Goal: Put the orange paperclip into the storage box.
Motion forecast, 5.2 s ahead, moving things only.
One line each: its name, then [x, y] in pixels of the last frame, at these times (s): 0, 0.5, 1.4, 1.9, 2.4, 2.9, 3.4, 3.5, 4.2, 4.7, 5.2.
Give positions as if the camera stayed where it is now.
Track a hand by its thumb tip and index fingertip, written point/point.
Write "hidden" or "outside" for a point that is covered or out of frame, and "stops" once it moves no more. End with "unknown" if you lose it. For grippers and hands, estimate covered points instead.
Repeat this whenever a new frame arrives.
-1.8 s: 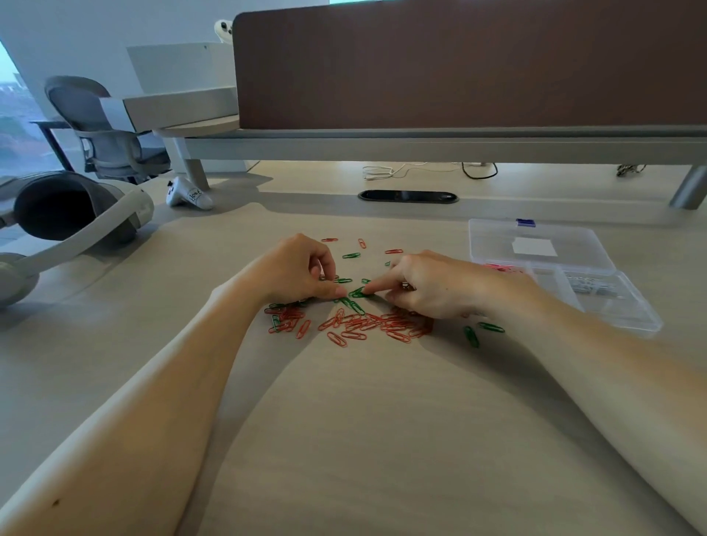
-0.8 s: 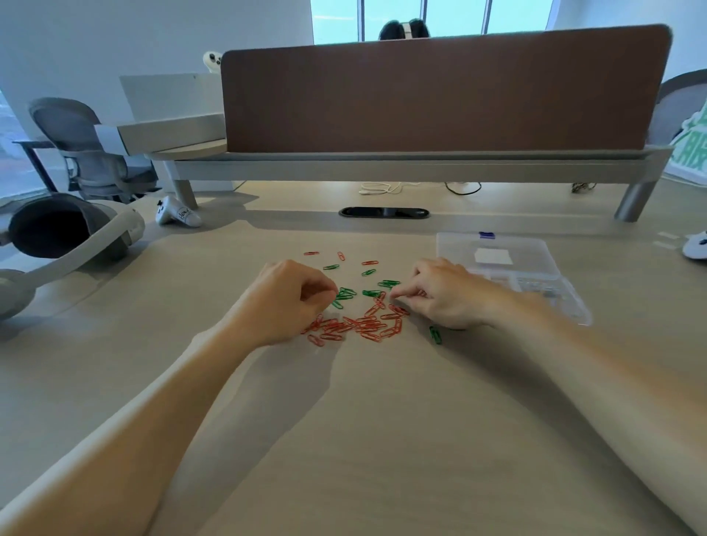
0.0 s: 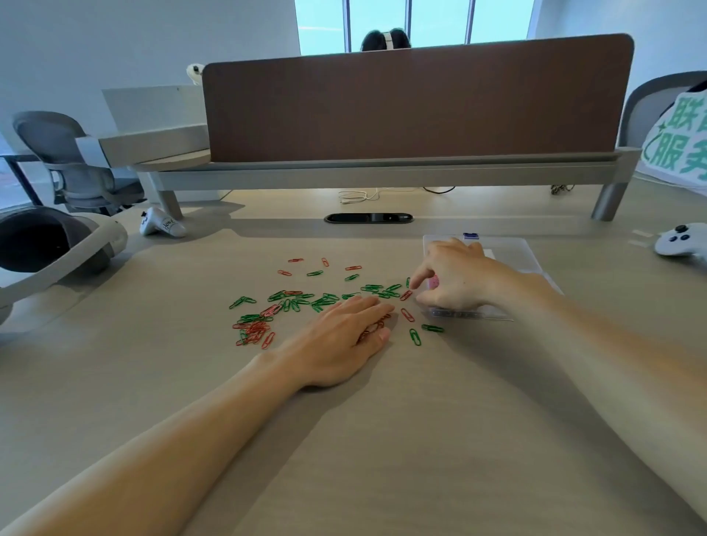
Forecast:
bunch of orange paperclips: [378, 324] [368, 326] [366, 328] [370, 326] [387, 298] [518, 267] [535, 281] [536, 281] [532, 293] stops
left hand: [390, 325]/[395, 297] [388, 328]/[397, 305] [363, 342]/[360, 297] [374, 335]/[370, 324] [393, 302]/[394, 292] [520, 270]/[518, 262] [535, 285]/[534, 276] [536, 289]/[535, 278] [518, 280]/[535, 265] [376, 319]/[381, 295] [376, 329]/[372, 310]
right hand: [412, 290]/[403, 288] [399, 310]/[395, 300] [377, 316]/[373, 290] [370, 330]/[366, 323] [392, 300]/[389, 293] [522, 270]/[517, 263] [541, 289]/[535, 280] [542, 292]/[534, 282] [546, 280]/[537, 275] [420, 308]/[418, 300] [381, 315]/[375, 308]

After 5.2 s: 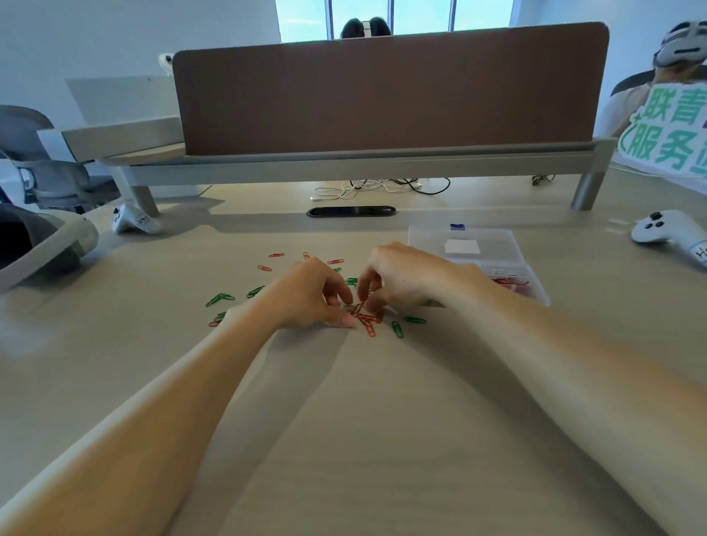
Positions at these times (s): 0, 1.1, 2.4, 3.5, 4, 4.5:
small bunch of orange paperclips: [362, 316] [366, 312] [351, 301] [348, 314] [351, 313] [350, 301]
few orange paperclips: hidden hidden [368, 311] [385, 309] [376, 315] [377, 294]
left hand: [358, 322]/[353, 304] [362, 317]/[367, 304] [345, 305]/[344, 304] [344, 312]/[346, 315] [345, 312]/[347, 314] [345, 303]/[347, 306]
right hand: [362, 309]/[356, 301] [360, 322]/[366, 303] [365, 312]/[361, 301] [384, 301]/[380, 296] [379, 313]/[378, 312] [385, 290]/[382, 294]

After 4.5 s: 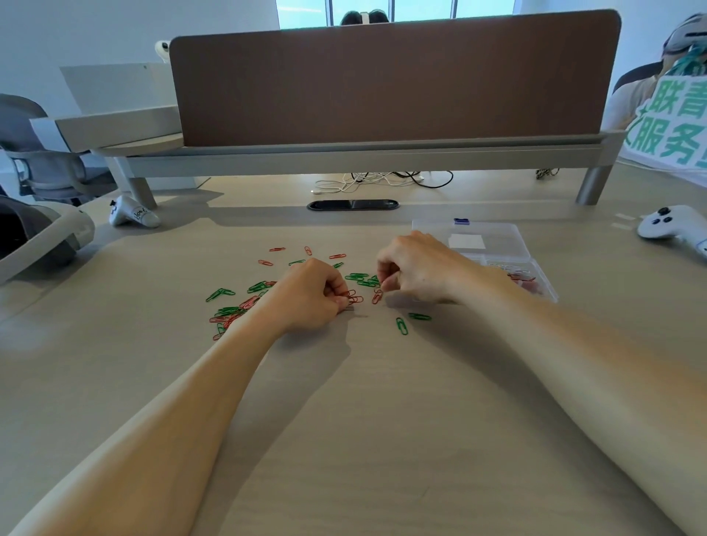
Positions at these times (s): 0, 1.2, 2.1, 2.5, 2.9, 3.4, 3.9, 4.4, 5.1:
small bunch of orange paperclips: [352, 296] [347, 292] [509, 270] hidden hidden hidden hidden hidden hidden
few orange paperclips: [381, 290] [370, 295] [519, 269] hidden hidden hidden hidden hidden hidden
pink paperclip: hidden hidden [251, 302] [251, 302] [251, 302] [251, 302] [248, 305] [387, 241] hidden
left hand: [348, 299]/[350, 302] [340, 296]/[343, 297] [504, 269]/[505, 267] [511, 257]/[513, 259] [425, 256]/[426, 252] [236, 308]/[234, 302] [237, 300]/[241, 298] [275, 301]/[274, 305] [287, 285]/[294, 279]
right hand: [390, 285]/[386, 289] [378, 293]/[372, 297] [519, 273]/[519, 269] [522, 266]/[515, 263] [481, 241]/[479, 245] [287, 284]/[282, 279] [255, 293]/[246, 295] [387, 241]/[384, 243] [353, 259]/[348, 256]

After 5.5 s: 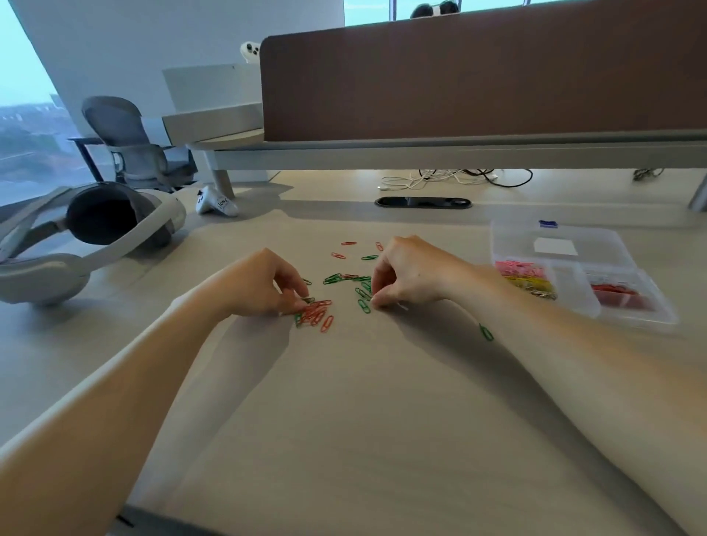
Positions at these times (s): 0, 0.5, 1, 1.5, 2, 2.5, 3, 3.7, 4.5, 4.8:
bunch of orange paperclips: [316, 315] [316, 315] [313, 317] [313, 319] [324, 316] [323, 313] [326, 318] [363, 296] [380, 291] [425, 286]
left hand: [307, 307]/[311, 297] [301, 309]/[301, 306] [305, 292]/[295, 293] [290, 303]/[284, 289] [315, 319]/[316, 297] [322, 326]/[320, 307] [320, 323]/[322, 318] [327, 306]/[334, 298] [322, 305]/[327, 312] [366, 288]/[375, 295]
right hand: [370, 302]/[372, 299] [334, 302]/[332, 300] [317, 308]/[313, 298] [312, 316]/[311, 294] [333, 310]/[326, 293] [325, 321]/[323, 307] [331, 319]/[328, 316] [371, 295]/[369, 295] [387, 296]/[387, 298] [429, 290]/[430, 292]

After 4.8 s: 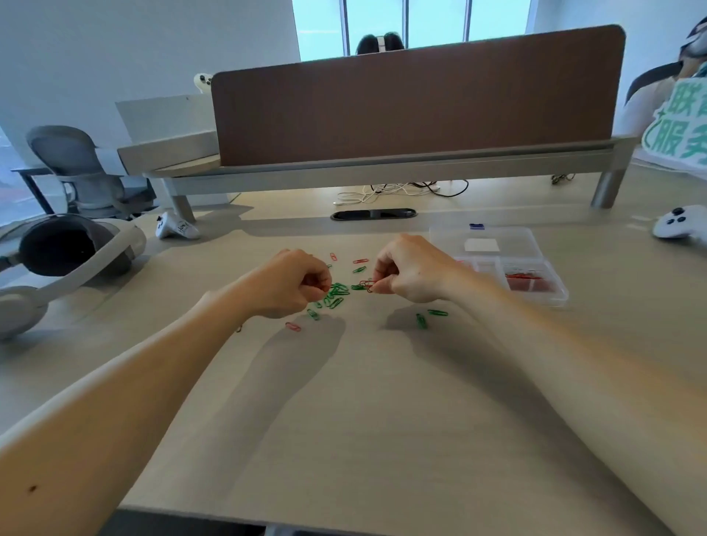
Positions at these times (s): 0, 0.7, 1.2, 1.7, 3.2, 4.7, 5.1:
bunch of orange paperclips: [367, 286] [528, 269] hidden hidden hidden hidden hidden
few orange paperclips: hidden hidden hidden hidden [307, 274] [336, 246] [477, 237]
few orange paperclips: [360, 261] [360, 261] [360, 261] [360, 261] [353, 256] [363, 240] [502, 239]
left hand: [318, 293]/[325, 298] [522, 258]/[528, 258] [525, 262]/[532, 257] [391, 252]/[396, 248] [307, 276]/[304, 274] [332, 247]/[333, 245] [470, 236]/[471, 235]
right hand: [371, 290]/[371, 291] [537, 273]/[534, 269] [544, 258]/[533, 256] [439, 256]/[436, 258] [351, 256]/[353, 258] [366, 241]/[369, 243] [509, 242]/[513, 244]

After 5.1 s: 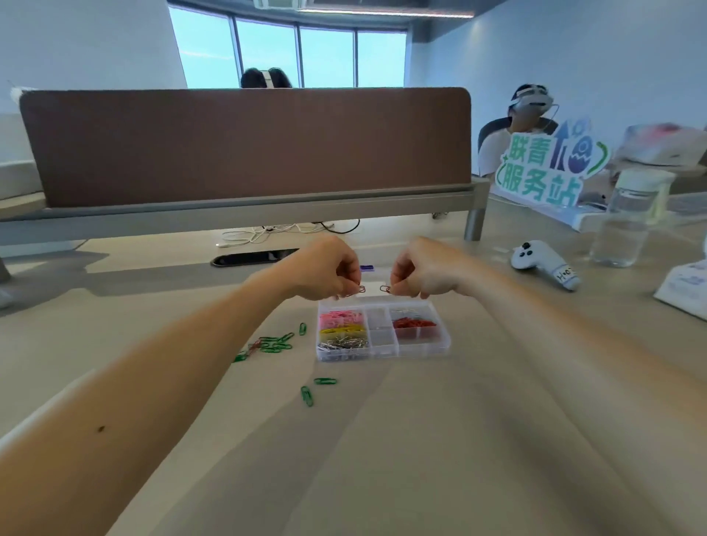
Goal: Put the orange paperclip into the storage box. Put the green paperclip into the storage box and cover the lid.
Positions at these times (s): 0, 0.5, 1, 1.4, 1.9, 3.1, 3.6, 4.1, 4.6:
few orange paperclips: [360, 288] [413, 315] hidden hidden hidden hidden hidden hidden hidden
few orange paperclips: [386, 288] [423, 317] hidden hidden hidden hidden hidden hidden hidden
orange paperclip: [253, 346] [253, 346] [253, 346] [253, 346] [333, 315] hidden hidden hidden hidden
bunch of green paperclips: [271, 344] [271, 344] [271, 344] [271, 344] [271, 344] [271, 344] [195, 375] [263, 348] [303, 366]
left hand: [354, 287]/[354, 288] [409, 317]/[413, 308] [292, 295]/[296, 290] [255, 350]/[244, 350] [326, 312]/[323, 315] [145, 355]/[144, 333] [193, 421]/[165, 343] [278, 380]/[269, 315] [331, 376]/[341, 348]
right hand: [393, 290]/[396, 293] [430, 318]/[421, 311] [346, 296]/[347, 299] [277, 319]/[278, 317] [355, 281]/[356, 288] [254, 407]/[270, 349] [236, 393]/[283, 319] [256, 322]/[251, 320] [418, 288]/[422, 274]

